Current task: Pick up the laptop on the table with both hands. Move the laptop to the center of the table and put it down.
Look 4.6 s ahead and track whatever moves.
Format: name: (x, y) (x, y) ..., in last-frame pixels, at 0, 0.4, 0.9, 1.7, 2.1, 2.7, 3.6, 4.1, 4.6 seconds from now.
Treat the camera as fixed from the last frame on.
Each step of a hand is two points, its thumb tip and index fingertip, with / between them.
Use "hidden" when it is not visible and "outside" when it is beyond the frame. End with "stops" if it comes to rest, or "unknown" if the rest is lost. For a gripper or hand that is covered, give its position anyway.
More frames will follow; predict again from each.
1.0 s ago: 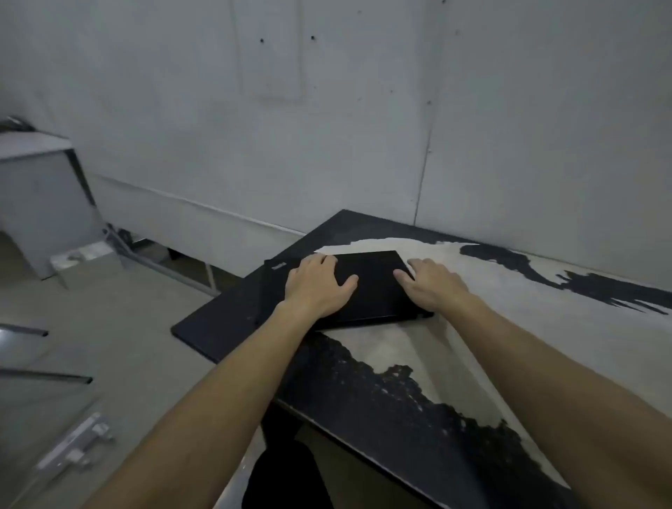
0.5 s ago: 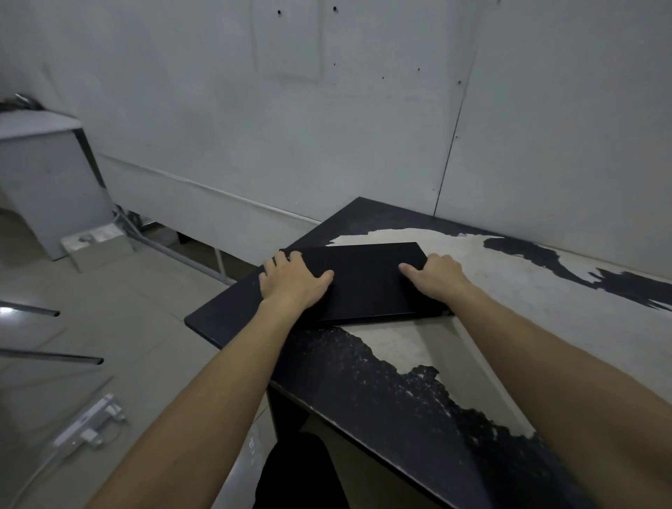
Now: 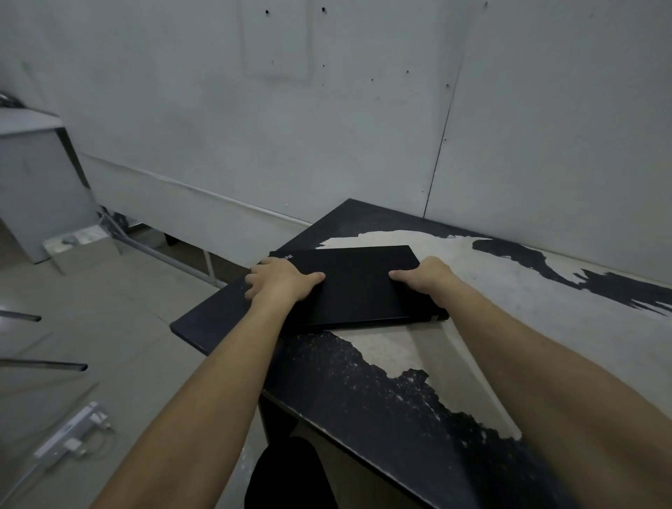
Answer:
black ThinkPad laptop: (350, 285) (366, 279) (433, 271) (514, 246) (521, 248) (561, 293) (601, 279) (625, 254) (600, 247)
left hand: (323, 274)/(262, 266) (329, 262)/(286, 263) (390, 248)/(348, 247) (452, 235)/(447, 235) (455, 225)/(450, 221) (494, 248)/(503, 246) (455, 224)/(501, 244) (531, 246)/(513, 229) (494, 223)/(498, 209)
right hand: (389, 272)/(413, 280) (404, 266)/(417, 274) (488, 256)/(486, 262) (573, 265)/(578, 268) (583, 275)/(570, 273) (662, 238)/(608, 269) outside/(658, 278) outside outside

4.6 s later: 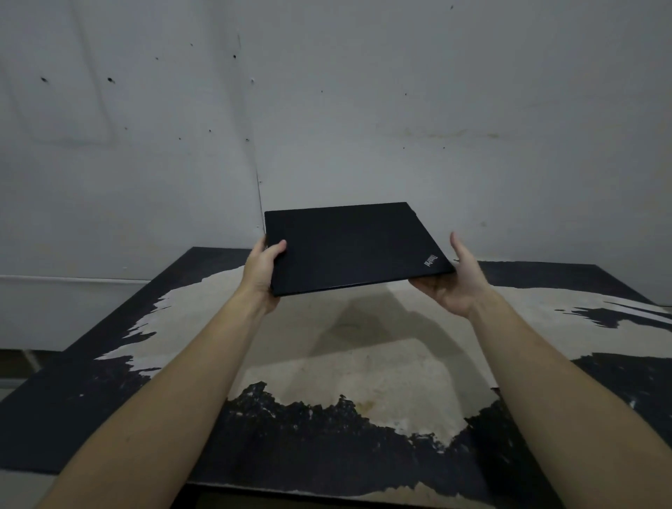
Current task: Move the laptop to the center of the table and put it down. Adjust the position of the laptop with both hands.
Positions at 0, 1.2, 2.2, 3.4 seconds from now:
black ThinkPad laptop: (350, 245) (372, 295) (382, 296) (381, 287)
left hand: (287, 244)/(288, 233) (318, 287)/(305, 286) (332, 286)/(323, 288) (369, 308)/(367, 297)
right hand: (448, 235)/(413, 257) (413, 295)/(424, 297) (419, 294)/(437, 302) (398, 309)/(397, 296)

